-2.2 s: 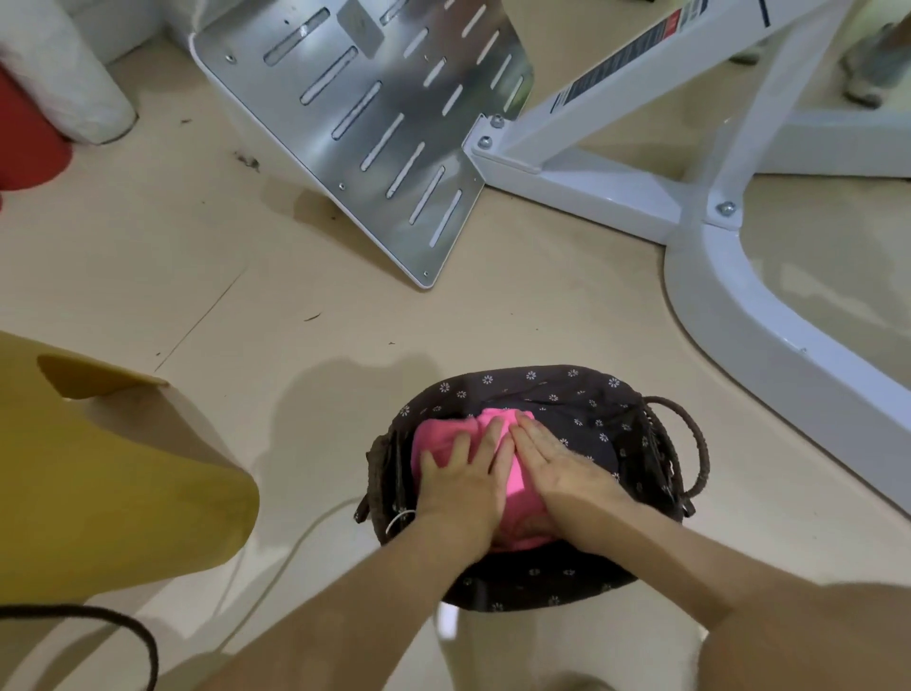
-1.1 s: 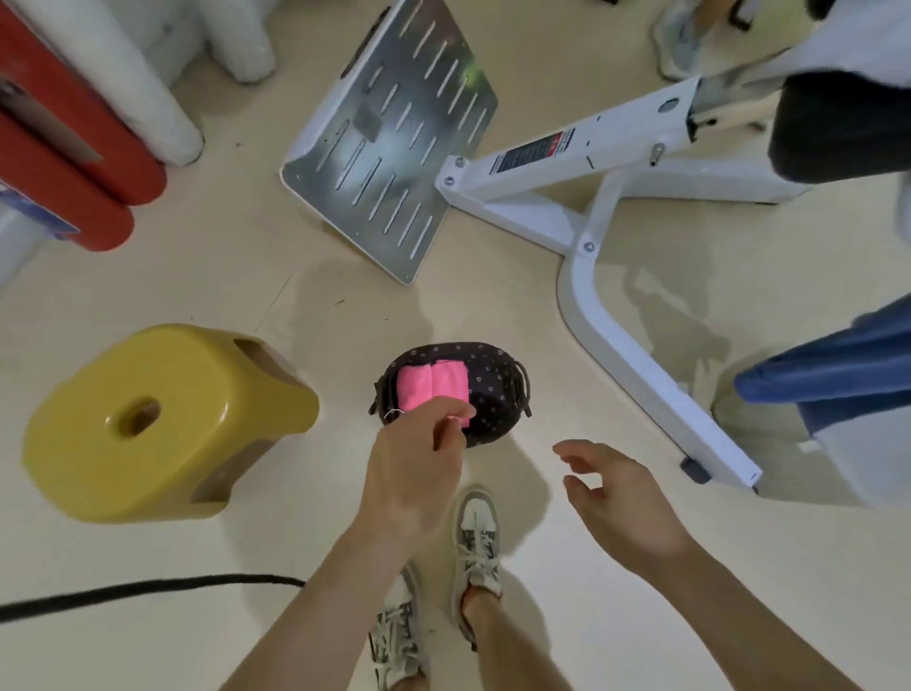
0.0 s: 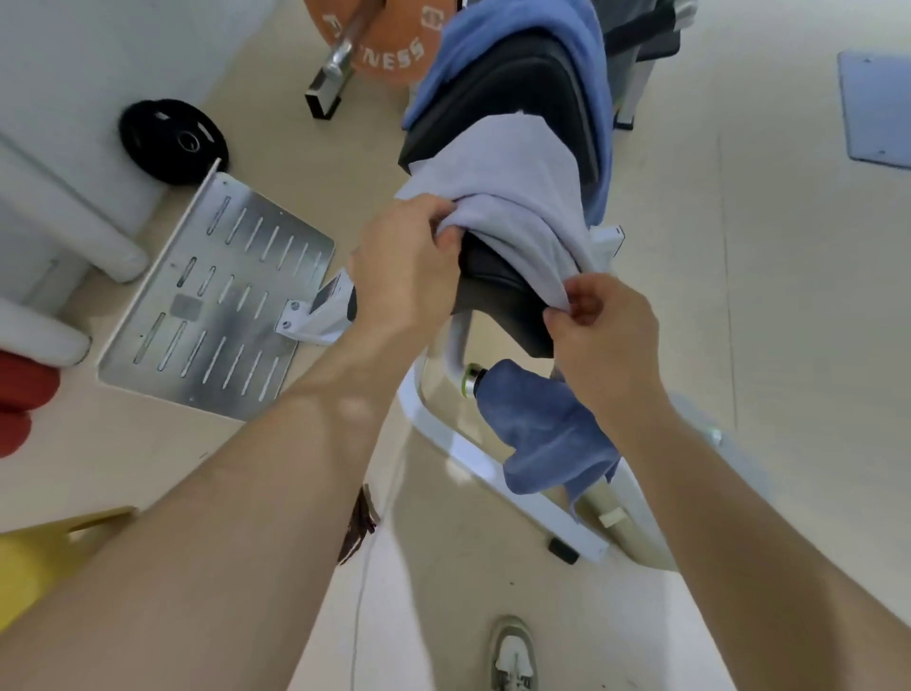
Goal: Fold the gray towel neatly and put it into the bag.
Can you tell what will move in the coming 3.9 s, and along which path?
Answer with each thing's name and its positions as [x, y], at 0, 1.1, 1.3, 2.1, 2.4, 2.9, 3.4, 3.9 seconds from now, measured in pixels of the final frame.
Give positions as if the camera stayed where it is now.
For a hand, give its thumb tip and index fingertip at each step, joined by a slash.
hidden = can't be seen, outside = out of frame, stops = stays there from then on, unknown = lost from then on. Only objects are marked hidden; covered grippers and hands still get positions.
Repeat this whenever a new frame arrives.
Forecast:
gray towel: [515, 192] [115, 609] outside outside outside [127, 552] [114, 530] [94, 531]
left hand: [443, 217]/[454, 212] outside outside outside outside outside outside outside
right hand: [553, 307]/[552, 302] outside outside outside outside [114, 578]/[106, 588] [110, 568]/[117, 582] [50, 541]/[29, 527]

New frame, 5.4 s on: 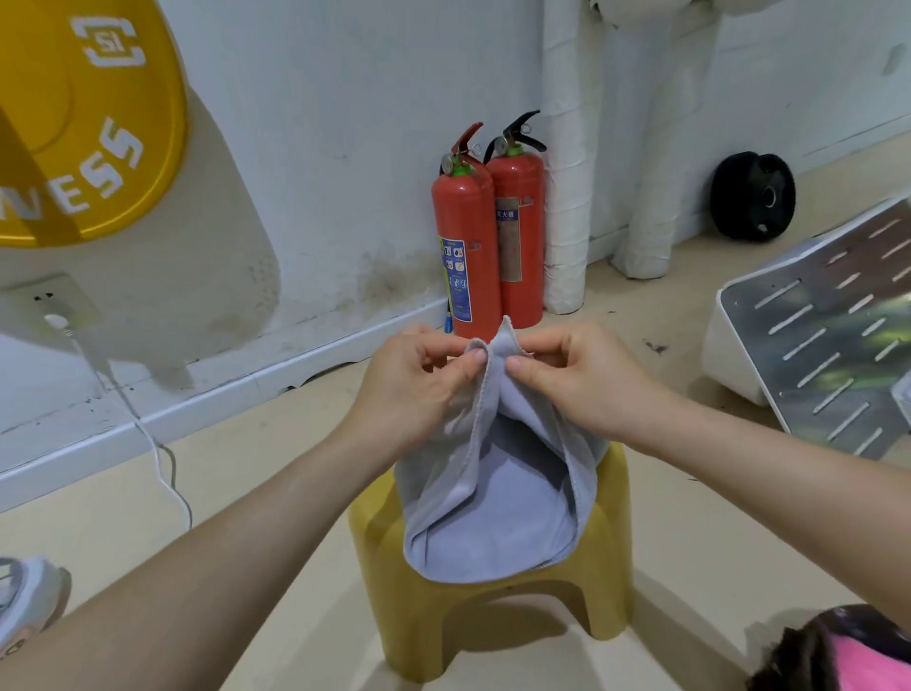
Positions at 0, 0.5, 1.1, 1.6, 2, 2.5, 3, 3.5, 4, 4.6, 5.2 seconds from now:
gray towel: [495, 477] [492, 480] [470, 404] [418, 301] [489, 215] [491, 491] [488, 494] [483, 489] [479, 469] [479, 456] [482, 471]
left hand: [483, 348]/[493, 349] [478, 358]/[511, 323] [387, 275]/[396, 262] [262, 155]/[267, 142] outside [371, 365]/[382, 351] [375, 379]/[381, 378] [365, 374]/[370, 368] [356, 345]/[360, 350] [353, 350]/[358, 333] [374, 464]/[361, 467]
right hand: [505, 356]/[484, 355] [495, 376]/[471, 384] [591, 379]/[553, 375] [661, 270]/[644, 270] outside [618, 334]/[623, 330] [574, 373]/[583, 375] [562, 338]/[562, 347] [549, 315]/[543, 326] [568, 313]/[568, 330] [591, 487]/[612, 489]

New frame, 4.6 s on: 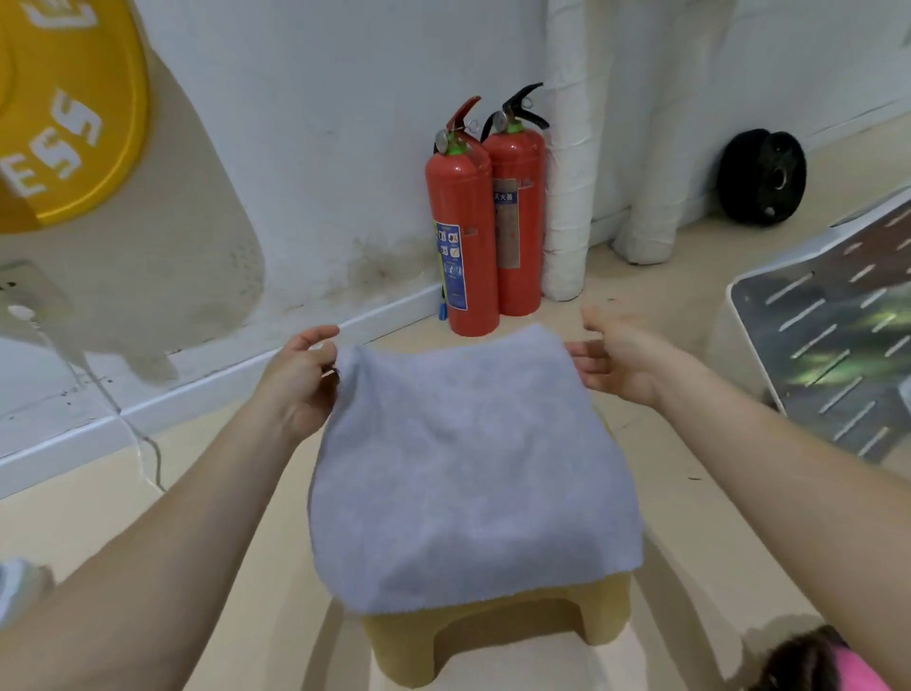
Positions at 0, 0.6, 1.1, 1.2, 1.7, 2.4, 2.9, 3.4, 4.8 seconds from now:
gray towel: [473, 467] [475, 490] [484, 501] [482, 483] [483, 491] [489, 506] [523, 456] [518, 497] [473, 462]
left hand: [338, 353]/[343, 334] [359, 482]/[347, 481] [357, 576]/[376, 536] [342, 535]/[359, 505] [361, 537]/[387, 541] [378, 600]/[401, 620] [428, 499]/[432, 430] [490, 419]/[517, 393] [430, 348]/[441, 350]
right hand: [570, 315]/[570, 332] [593, 511]/[615, 510] [652, 547]/[619, 529] [648, 509]/[623, 505] [643, 482]/[640, 467] [658, 513]/[640, 510] [629, 362]/[620, 321] [510, 394]/[499, 342] [581, 477]/[648, 443]

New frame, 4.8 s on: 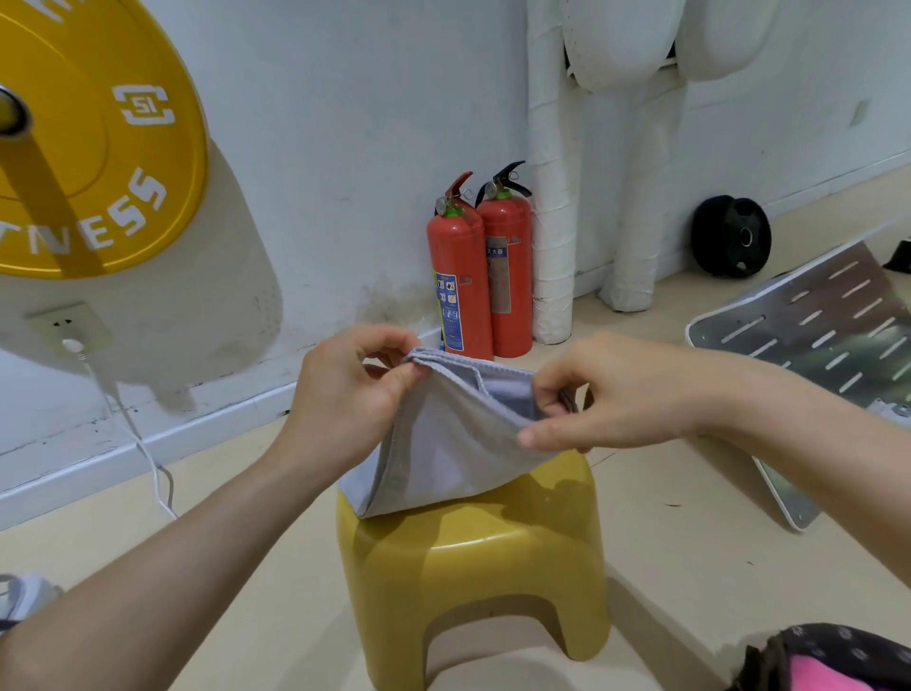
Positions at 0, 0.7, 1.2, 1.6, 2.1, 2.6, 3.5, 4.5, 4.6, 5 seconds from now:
gray towel: [448, 439] [495, 484] [478, 360] [492, 435] [446, 501] [465, 490] [459, 485] [458, 472] [456, 473] [466, 455]
left hand: [420, 359]/[427, 355] [427, 308]/[430, 306] [395, 379]/[412, 361] [399, 438]/[408, 480] [388, 439]/[462, 371] [362, 372]/[390, 337] [348, 439]/[357, 420] [353, 414]/[343, 442] [360, 430]/[350, 461] [361, 426]/[340, 415]
right hand: [526, 446]/[576, 423] [557, 330]/[545, 327] [536, 371]/[535, 368] [450, 513]/[467, 508] [441, 462]/[418, 371] [565, 536]/[536, 535] [558, 436]/[559, 430] [551, 404]/[579, 432] [548, 425]/[577, 445] [563, 389]/[577, 407]

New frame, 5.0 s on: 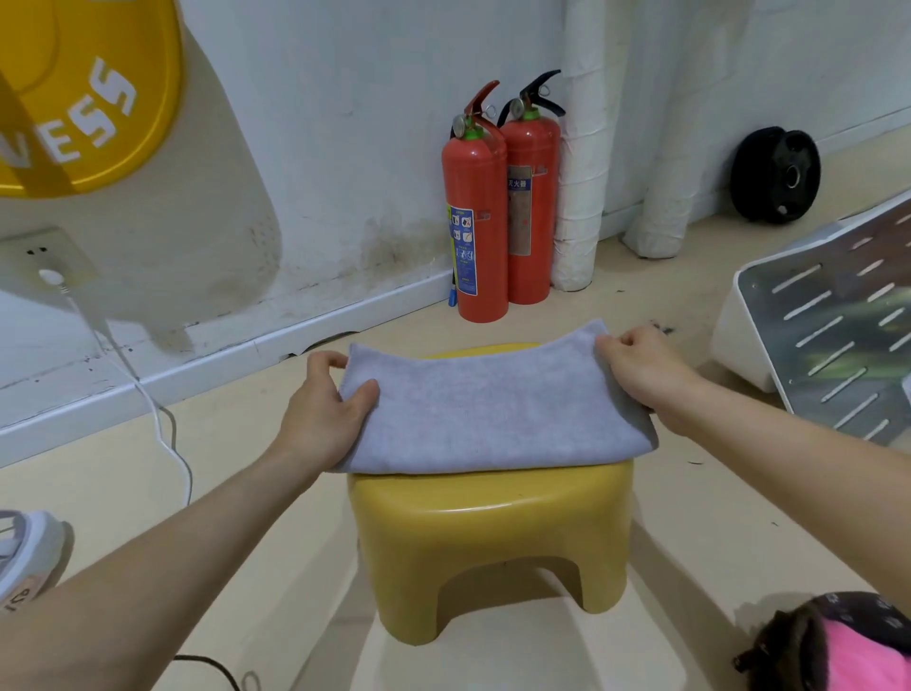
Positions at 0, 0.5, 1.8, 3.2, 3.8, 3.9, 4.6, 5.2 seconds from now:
gray towel: [491, 410] [488, 413] [503, 414] [493, 336] [475, 415] [475, 418] [477, 421] [466, 426]
left hand: [373, 375]/[350, 363] [366, 397]/[374, 381] [498, 337]/[459, 347] [432, 367]/[457, 360] [458, 456]/[485, 435] [459, 456]/[486, 438] [461, 481]/[456, 473] [432, 392]/[429, 404]
right hand: [602, 340]/[619, 361] [598, 361]/[621, 380] [496, 342]/[491, 335] [546, 384]/[548, 380] [499, 433]/[482, 389] [503, 427]/[482, 385] [517, 506]/[511, 479] [495, 385]/[498, 381]

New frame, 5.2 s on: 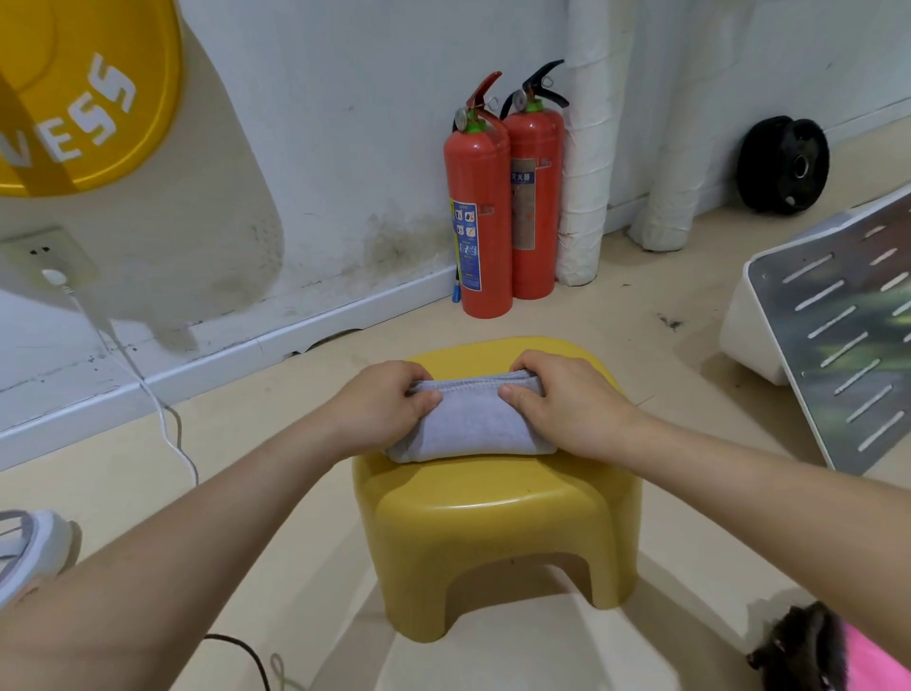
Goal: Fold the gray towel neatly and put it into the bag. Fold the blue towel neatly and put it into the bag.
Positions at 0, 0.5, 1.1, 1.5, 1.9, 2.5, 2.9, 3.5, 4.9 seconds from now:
gray towel: [473, 420] [474, 421] [505, 418] [876, 522] outside outside outside outside hidden
left hand: [437, 387]/[435, 399] [447, 389]/[441, 390] [522, 421]/[529, 384] [766, 483]/[820, 447] outside outside outside outside unknown
right hand: [502, 379]/[505, 374] [497, 396]/[512, 400] [531, 390]/[507, 375] [832, 405]/[791, 460] outside outside outside outside unknown

